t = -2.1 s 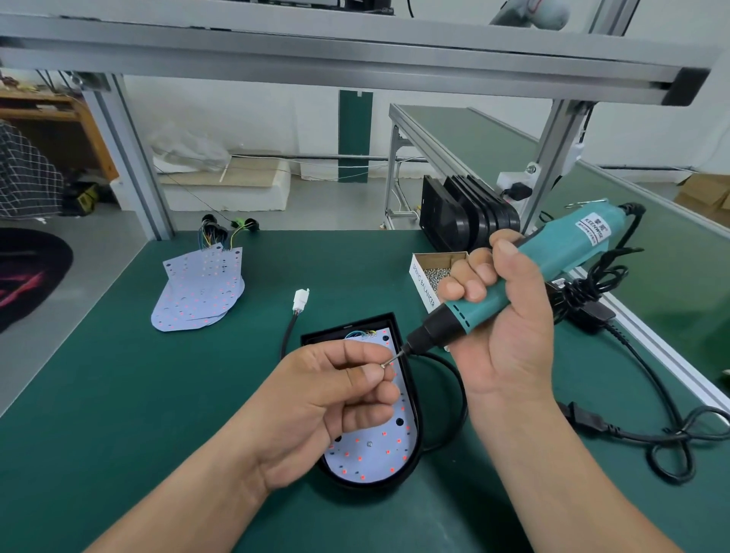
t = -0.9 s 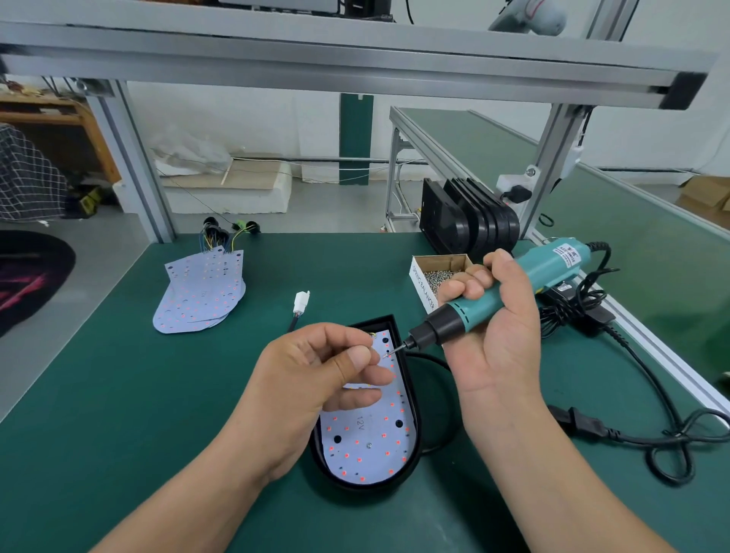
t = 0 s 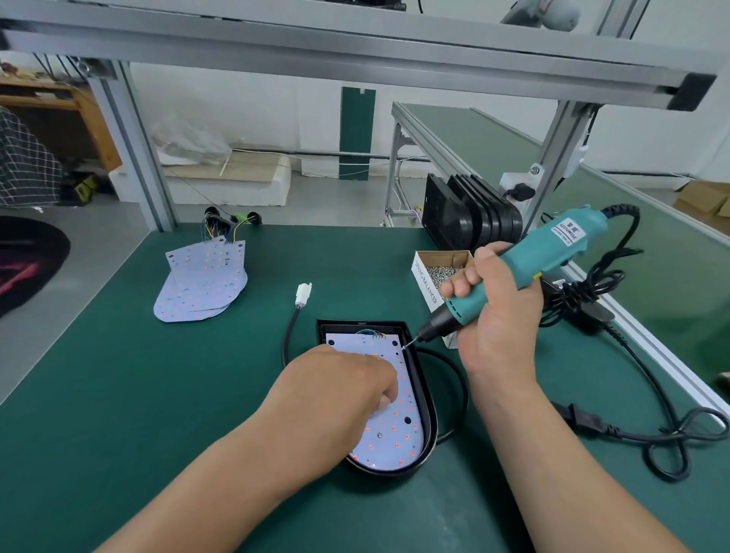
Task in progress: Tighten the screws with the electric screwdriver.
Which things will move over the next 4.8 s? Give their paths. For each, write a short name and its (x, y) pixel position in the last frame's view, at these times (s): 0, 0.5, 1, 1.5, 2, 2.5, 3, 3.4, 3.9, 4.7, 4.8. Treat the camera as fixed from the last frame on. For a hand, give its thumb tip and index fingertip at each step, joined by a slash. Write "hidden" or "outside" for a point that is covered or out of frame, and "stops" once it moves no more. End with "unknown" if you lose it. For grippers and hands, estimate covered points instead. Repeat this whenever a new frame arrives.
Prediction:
teal electric screwdriver: (516, 271) (499, 265) (482, 254) (474, 252) (531, 274) (513, 274) (513, 274) (510, 269) (511, 266) (501, 281) (502, 278)
left hand: (372, 385)/(385, 386) (371, 387)/(385, 389) (369, 385)/(386, 391) (368, 383)/(386, 383) (379, 366)/(392, 361) (376, 364)/(377, 345) (382, 366)/(379, 344) (378, 365)/(375, 344) (370, 365)/(371, 341) (313, 328)/(302, 311) (338, 361)/(316, 325)
right hand: (473, 253)/(486, 256) (452, 256)/(464, 257) (431, 256)/(440, 256) (423, 260)/(431, 251) (512, 234)/(515, 245) (484, 243)/(491, 246) (481, 245)/(489, 247) (470, 249)/(480, 245) (461, 251)/(469, 242) (477, 248)/(487, 258) (476, 248)/(487, 257)

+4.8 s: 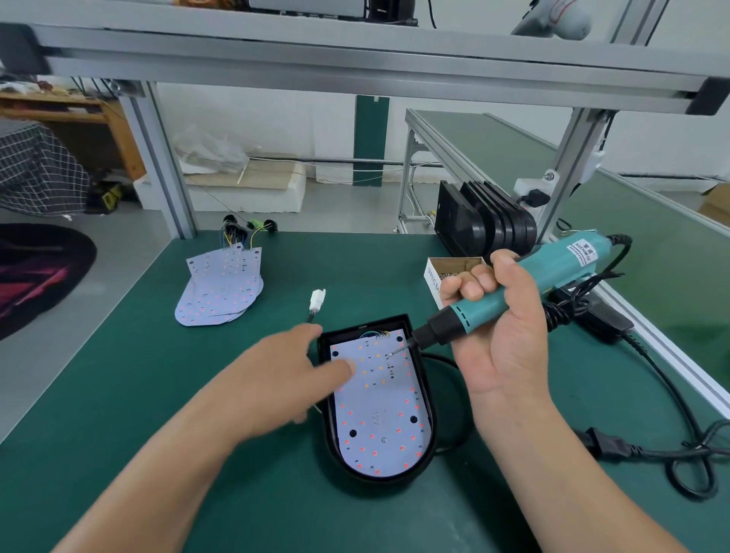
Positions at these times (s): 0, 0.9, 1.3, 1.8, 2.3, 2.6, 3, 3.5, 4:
teal electric screwdriver: (513, 286) (490, 283) (484, 278) (474, 272) (444, 266) (458, 264) (516, 250) (579, 335) (578, 331)
assembled black casing with LED board: (379, 399) (408, 420) (407, 420) (408, 420) (406, 420) (403, 418) (401, 408) (385, 395) (373, 387)
left hand: (350, 367)/(329, 331) (378, 390)/(368, 378) (378, 389)/(368, 378) (378, 387)/(367, 377) (375, 388)/(360, 382) (375, 386)/(368, 376) (369, 383)/(361, 373) (348, 360)/(329, 372) (338, 352)/(313, 364)
right hand: (487, 256)/(498, 265) (451, 262)/(462, 269) (441, 266)/(450, 263) (417, 273)/(429, 264) (386, 289)/(399, 274) (404, 267)/(407, 254) (481, 228)/(467, 235) (552, 324)/(568, 335) (573, 314)/(588, 315)

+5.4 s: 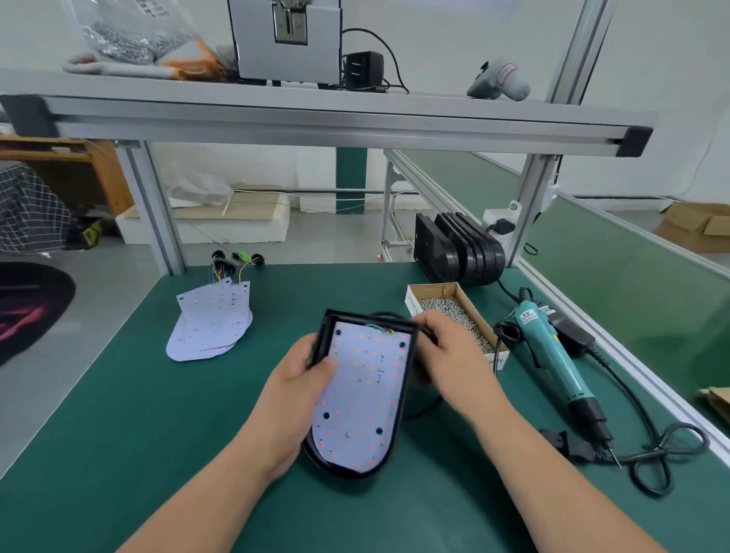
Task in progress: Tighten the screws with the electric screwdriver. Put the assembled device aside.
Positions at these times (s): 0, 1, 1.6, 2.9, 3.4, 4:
assembled black casing with LED board: (359, 392) (573, 332) outside hidden hidden hidden
empty black plastic casing: (435, 250) (435, 250) (435, 250) (435, 250) (426, 249) (357, 345)
left hand: (332, 361)/(345, 344) (306, 336)/(326, 341) (310, 341)/(324, 344) (324, 348)/(342, 350) (325, 347)/(345, 345) (293, 334)/(294, 317)
right hand: (412, 331)/(406, 340) (627, 330)/(611, 289) outside (474, 262)/(470, 267) (444, 241)/(449, 245) (392, 347)/(379, 297)

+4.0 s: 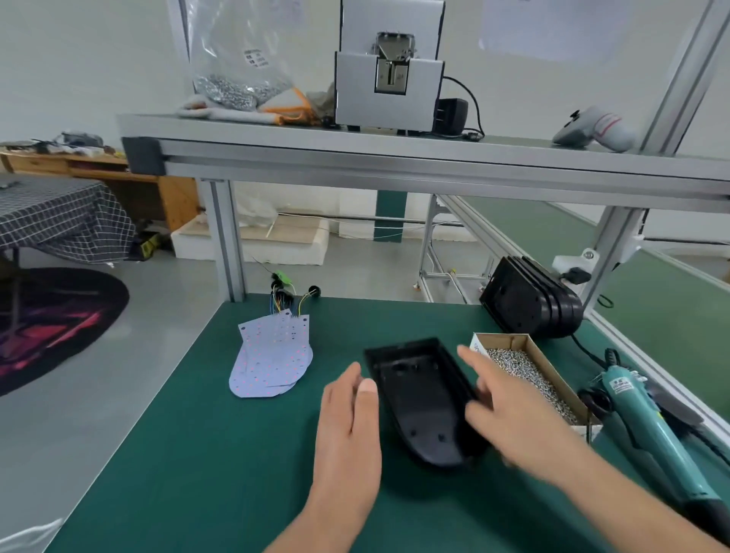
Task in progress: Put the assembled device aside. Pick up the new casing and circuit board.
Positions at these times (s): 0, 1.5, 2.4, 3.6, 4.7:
empty black plastic casing: (425, 399) (430, 468) stops
white LED circuit board with cable: (278, 350) (288, 348) (383, 457) (298, 369) (328, 389)
left hand: (365, 384)/(364, 363) (350, 382)/(359, 368) (391, 410)/(395, 386) (285, 334)/(306, 342) (309, 347)/(327, 341)
right hand: (469, 408)/(452, 348) (330, 294)/(328, 296) (438, 346)/(431, 342) (451, 396)/(454, 396) (489, 356)/(490, 357)

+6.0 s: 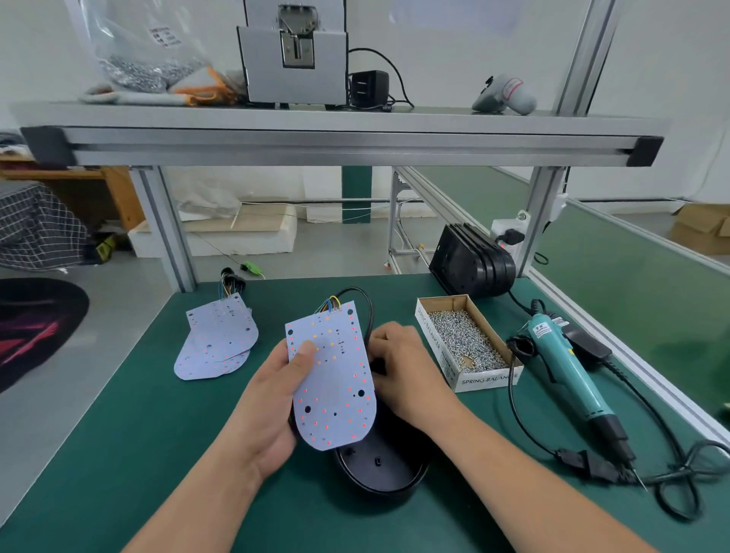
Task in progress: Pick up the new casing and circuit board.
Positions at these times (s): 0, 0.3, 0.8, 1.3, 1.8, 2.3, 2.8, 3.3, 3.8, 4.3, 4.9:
empty black plastic casing: (382, 439) (386, 440) (385, 418) (381, 413) (358, 384) (386, 335) (385, 355) (385, 352) (280, 321) (339, 362) (335, 381)
white LED circuit board with cable: (332, 376) (335, 378) (319, 370) (308, 369) (285, 350) (318, 367) (317, 370) (329, 384) (237, 338) (297, 364) (299, 373)
left hand: (309, 345)/(324, 333) (318, 346)/(326, 334) (299, 343)/(312, 324) (295, 344)/(309, 320) (262, 328)/(274, 306) (305, 334)/(322, 319) (304, 336)/(328, 330) (314, 349)/(336, 337) (222, 315)/(249, 307) (285, 329)/(308, 324) (295, 337)/(327, 339)
right hand: (361, 373)/(370, 378) (362, 372)/(370, 366) (359, 357)/(362, 338) (394, 324)/(375, 313) (387, 352)/(382, 359) (407, 341)/(386, 331) (397, 338)/(375, 339) (385, 345)/(370, 356) (418, 352)/(421, 364) (383, 351)/(389, 309) (361, 343)/(361, 290)

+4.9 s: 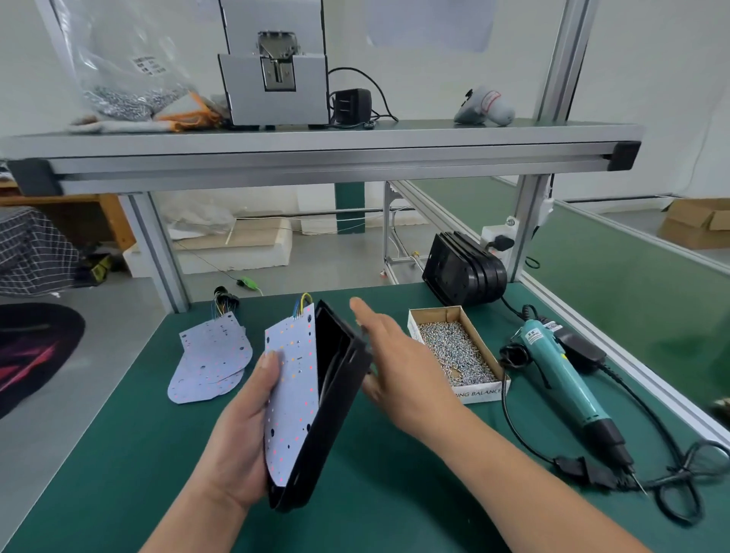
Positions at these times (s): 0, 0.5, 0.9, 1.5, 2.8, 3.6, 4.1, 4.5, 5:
empty black plastic casing: (324, 401) (255, 365) (270, 368) (283, 366) (383, 421) (373, 428) stops
white LED circuit board with cable: (291, 393) (216, 353) (234, 359) (249, 368) (336, 418) (368, 424) (384, 419) (394, 423) (408, 419)
left hand: (285, 358)/(319, 357) (198, 334)/(246, 330) (223, 339)/(268, 334) (240, 343)/(274, 336) (291, 357)/(332, 359) (366, 403)/(350, 383) (336, 386)/(349, 373) (352, 400)/(358, 376) (364, 415)/(354, 368)
right hand: (353, 359)/(351, 305) (397, 322)/(389, 343) (432, 305)/(416, 314) (374, 389)/(368, 392) (399, 388)/(397, 402) (399, 315)/(390, 306) (407, 347)/(387, 332) (388, 337)/(401, 349) (389, 328)/(402, 342)

